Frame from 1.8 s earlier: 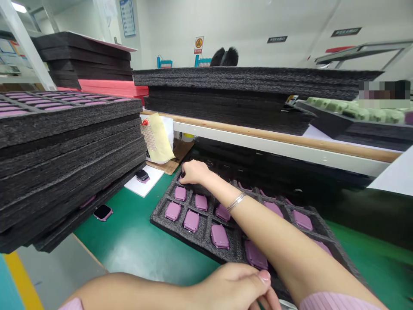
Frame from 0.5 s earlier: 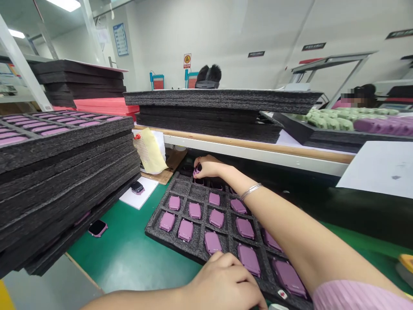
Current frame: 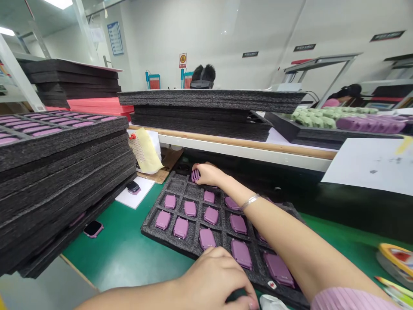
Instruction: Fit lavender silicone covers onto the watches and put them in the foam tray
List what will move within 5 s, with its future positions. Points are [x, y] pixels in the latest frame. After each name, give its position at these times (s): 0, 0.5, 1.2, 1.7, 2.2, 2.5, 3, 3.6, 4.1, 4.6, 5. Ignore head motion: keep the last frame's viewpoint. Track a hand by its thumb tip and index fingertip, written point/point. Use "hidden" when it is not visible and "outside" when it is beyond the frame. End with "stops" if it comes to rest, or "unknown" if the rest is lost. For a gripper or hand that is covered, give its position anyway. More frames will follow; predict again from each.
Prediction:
lavender smartwatch: [198, 175] [270, 267] [286, 291] [284, 292] [265, 287] [272, 299] [273, 290] [282, 293] [281, 296] [269, 291] [258, 279]
lavender smartwatch: hidden [256, 260] [272, 284] [271, 286] [252, 280] [258, 295] [261, 286] [268, 286] [267, 289] [254, 277] [247, 274]
lavender smartwatch: hidden [242, 253] [259, 277] [256, 280] [240, 276] [245, 292] [248, 282] [255, 280] [253, 278] [242, 274] [236, 269]
lavender smartwatch: [194, 176] [230, 247] [246, 272] [244, 277] [230, 273] [232, 291] [237, 282] [242, 276] [239, 273] [231, 272] [227, 266]
left hand: [255, 309]/[256, 307] [225, 224]/[249, 243] [245, 251]/[264, 276] [262, 271]/[261, 282] outside/[268, 275] outside/[271, 280] outside/[267, 253] outside/[266, 265] [268, 293]/[256, 257] [269, 294]/[253, 257] [277, 302]/[251, 259]
right hand: [190, 176]/[190, 171] [236, 261]/[235, 230] [239, 291]/[258, 233] [237, 293]/[263, 226] outside/[254, 244] [282, 255]/[242, 221] [230, 305]/[242, 221] [241, 300]/[258, 228] [239, 291]/[259, 231] [232, 288]/[249, 230] [227, 279]/[243, 226]

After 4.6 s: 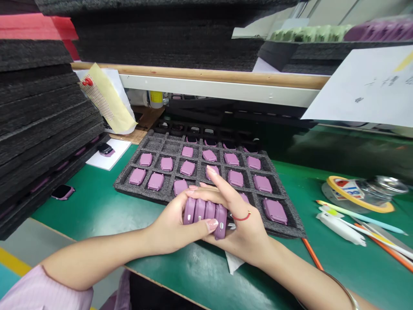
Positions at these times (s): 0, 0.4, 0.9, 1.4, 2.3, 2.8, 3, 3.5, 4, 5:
lavender smartwatch: [221, 220] [214, 212] stops
white wrapped cleaning tool: [341, 228] [341, 228] [378, 205] [405, 188] [231, 212] [223, 211] [222, 208] [238, 192] [202, 200] [269, 190]
left hand: [221, 222]/[214, 196] [226, 228]/[212, 199] [227, 229]/[210, 196] [227, 228]/[211, 199] [226, 228]/[210, 199] [226, 228]/[210, 200] [226, 227]/[210, 199] [228, 229]/[208, 205] [226, 227]/[206, 206] [224, 226]/[204, 205]
right hand: [191, 223]/[206, 169] [188, 218]/[203, 167] [296, 198]/[285, 184] [383, 187]/[384, 191] [224, 208]/[222, 210] [225, 208]/[219, 210] [226, 208]/[219, 211] [224, 194]/[222, 192] [210, 199]/[204, 203] [257, 185]/[255, 184]

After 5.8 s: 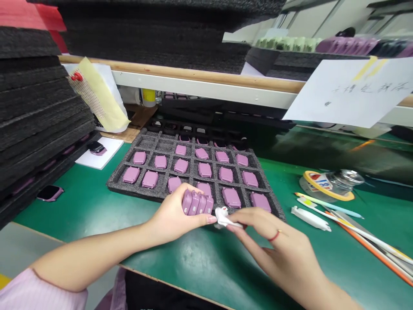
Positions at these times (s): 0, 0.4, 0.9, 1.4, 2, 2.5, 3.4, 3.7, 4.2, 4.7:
lavender smartwatch: [209, 206] [206, 204] [206, 204] [207, 206] [207, 203] [212, 208] [217, 216] [216, 217] [219, 212] [227, 211]
lavender smartwatch: [202, 204] [199, 204] [198, 202] [199, 205] [199, 203] [201, 208] [207, 215] [206, 214] [210, 211] [216, 210]
lavender smartwatch: [194, 203] [192, 201] [191, 201] [192, 203] [191, 201] [191, 210] [196, 217] [196, 216] [200, 213] [206, 208]
lavender smartwatch: [187, 201] [185, 200] [184, 200] [186, 201] [184, 200] [181, 211] [186, 220] [185, 219] [189, 218] [195, 209]
white wiping cloth: [223, 217] [199, 190] [215, 183] [204, 190] [222, 238] [220, 251] stops
left hand: [217, 221]/[200, 198] [215, 216]/[194, 199] [215, 214]/[195, 201] [216, 218]/[194, 199] [216, 219]/[196, 197] [217, 229]/[202, 193] [218, 235]/[210, 199] [218, 238]/[209, 199] [219, 235]/[213, 197] [216, 248]/[219, 185]
right hand: [230, 224]/[223, 225] [202, 186]/[199, 191] [218, 186]/[215, 188] [208, 189]/[204, 191] [221, 226]/[229, 235] [216, 179]/[200, 179] [212, 199]/[186, 182] [209, 200]/[186, 183] [187, 233]/[189, 178] [190, 224]/[206, 162]

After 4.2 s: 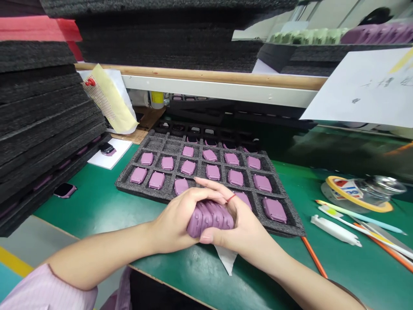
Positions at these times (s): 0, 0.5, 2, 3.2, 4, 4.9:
lavender smartwatch: [226, 217] [234, 216] [227, 224] [208, 212] [209, 213] [207, 209]
lavender smartwatch: [217, 215] [223, 215] [218, 220] [191, 211] [196, 210] [187, 207]
lavender smartwatch: [206, 217] [212, 212] [207, 215] [184, 208] [187, 209] [188, 206]
lavender smartwatch: [195, 221] [201, 212] [195, 213] [178, 202] stops
left hand: [226, 242]/[221, 200] [222, 255]/[227, 189] [201, 189]/[221, 203] [190, 191]/[224, 210] [194, 195]/[218, 201] [190, 185]/[221, 209]
right hand: [192, 236]/[196, 179] [195, 228]/[214, 164] [196, 222]/[219, 169] [203, 226]/[206, 191] [253, 256]/[220, 239] [209, 221]/[209, 191]

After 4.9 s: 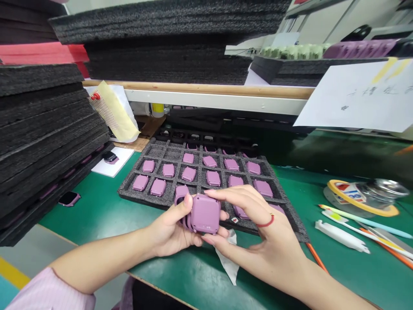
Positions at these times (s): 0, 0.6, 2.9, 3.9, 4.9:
lavender smartwatch: [206, 214] [203, 158] [170, 156] stops
lavender smartwatch: [188, 214] [205, 210] [206, 219] [207, 218] [155, 153]
lavender smartwatch: [189, 212] [190, 210] [186, 215] [183, 214] [190, 222]
lavender smartwatch: [180, 207] [181, 206] [179, 215] [176, 206] [179, 209]
left hand: [190, 191]/[221, 215] [203, 195]/[210, 203] [195, 188]/[211, 209] [194, 186]/[207, 214] [201, 198]/[208, 221]
right hand: [210, 227]/[208, 197] [193, 166]/[195, 154] [237, 235]/[206, 224] [202, 226]/[197, 195] [158, 148]/[157, 143]

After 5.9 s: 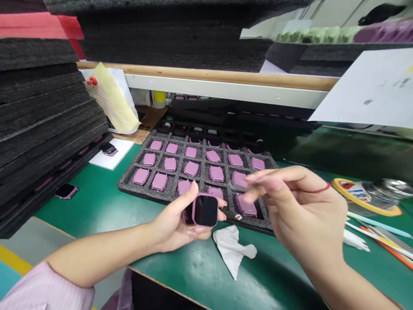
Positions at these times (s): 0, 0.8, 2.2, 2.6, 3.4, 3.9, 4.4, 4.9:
lavender smartwatch: [206, 210] [207, 211] [205, 147] [177, 138] stops
lavender smartwatch: [188, 213] [190, 213] [189, 203] [196, 230] [202, 210] [205, 212] stops
clear screen film: [243, 182] [209, 211] hidden hidden hidden hidden hidden hidden
clear screen film: hidden hidden hidden [196, 230] [203, 209] [237, 163] [220, 197] [206, 211]
left hand: [204, 180]/[223, 206] [202, 181]/[219, 211] [216, 190]/[209, 207] [206, 184]/[211, 236] [202, 181]/[212, 204] [202, 179]/[224, 207] [206, 180]/[219, 209] [208, 183]/[212, 212]
right hand: [258, 177]/[257, 186] [233, 234]/[212, 231] [196, 154]/[199, 145] [171, 134]/[172, 129] [207, 214]/[207, 218] [254, 178]/[261, 175] [241, 223]/[225, 215] [206, 232]/[200, 215]

